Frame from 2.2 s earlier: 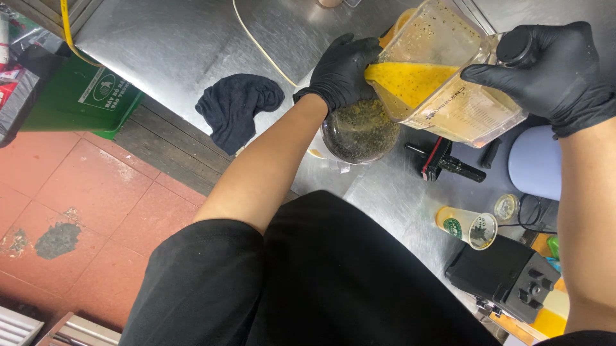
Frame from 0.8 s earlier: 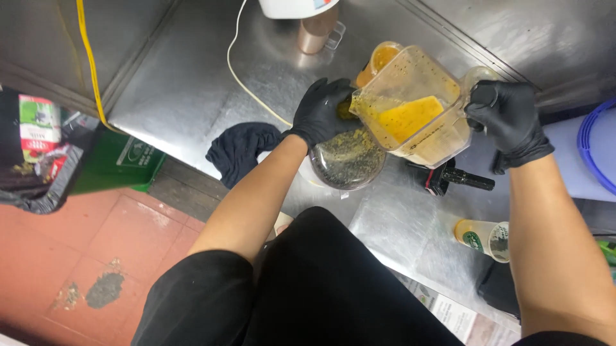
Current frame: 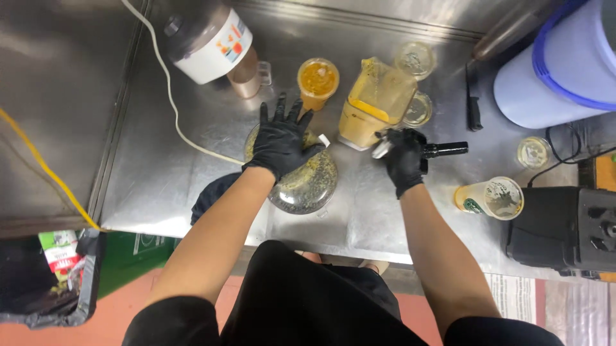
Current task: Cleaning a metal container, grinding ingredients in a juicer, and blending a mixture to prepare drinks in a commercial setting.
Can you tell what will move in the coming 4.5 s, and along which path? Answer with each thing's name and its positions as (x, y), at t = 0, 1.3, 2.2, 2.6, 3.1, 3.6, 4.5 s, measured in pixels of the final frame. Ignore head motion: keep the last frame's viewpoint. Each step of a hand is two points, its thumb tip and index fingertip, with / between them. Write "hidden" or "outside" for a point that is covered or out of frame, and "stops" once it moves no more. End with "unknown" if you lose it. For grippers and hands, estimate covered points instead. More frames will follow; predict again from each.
clear blender jar: (375, 104) (397, 118) stops
left hand: (322, 150)/(309, 108) (311, 146)/(307, 116) (311, 149)/(309, 120) (315, 152)/(312, 121) (336, 152)/(327, 122) stops
right hand: (395, 132)/(394, 131) (479, 297)/(468, 292) (459, 298)/(451, 300) (428, 247)/(420, 247) (340, 168)/(347, 156) stops

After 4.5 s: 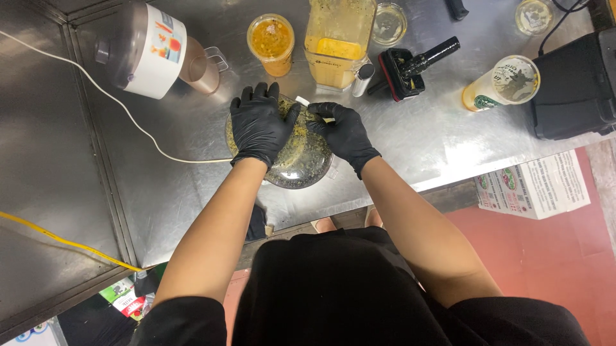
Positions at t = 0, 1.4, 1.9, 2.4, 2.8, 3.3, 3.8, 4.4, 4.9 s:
clear plastic cup with green logo: (502, 84) (482, 112) (395, 141) stops
small clear juice pitcher with handle: (347, 158) (347, 158) (347, 158) (347, 158) (346, 161) (346, 160) (341, 177) (356, 181) (373, 186)
right hand: (310, 124)/(311, 110) (508, 122)/(500, 124) (418, 144)/(414, 137) (342, 190)/(340, 176) (328, 183)/(328, 187) (328, 183)/(327, 186) (335, 190)/(334, 193) (356, 199)/(354, 201) (369, 207)/(366, 208)

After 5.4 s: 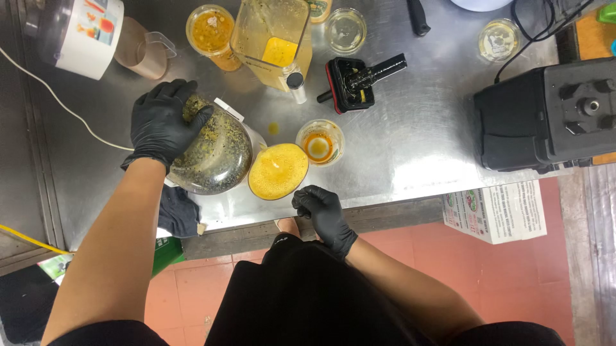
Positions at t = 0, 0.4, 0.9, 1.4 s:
right hand: (299, 197)/(295, 202) (306, 184)/(304, 192) (312, 181)/(310, 191) (316, 178)/(316, 187)

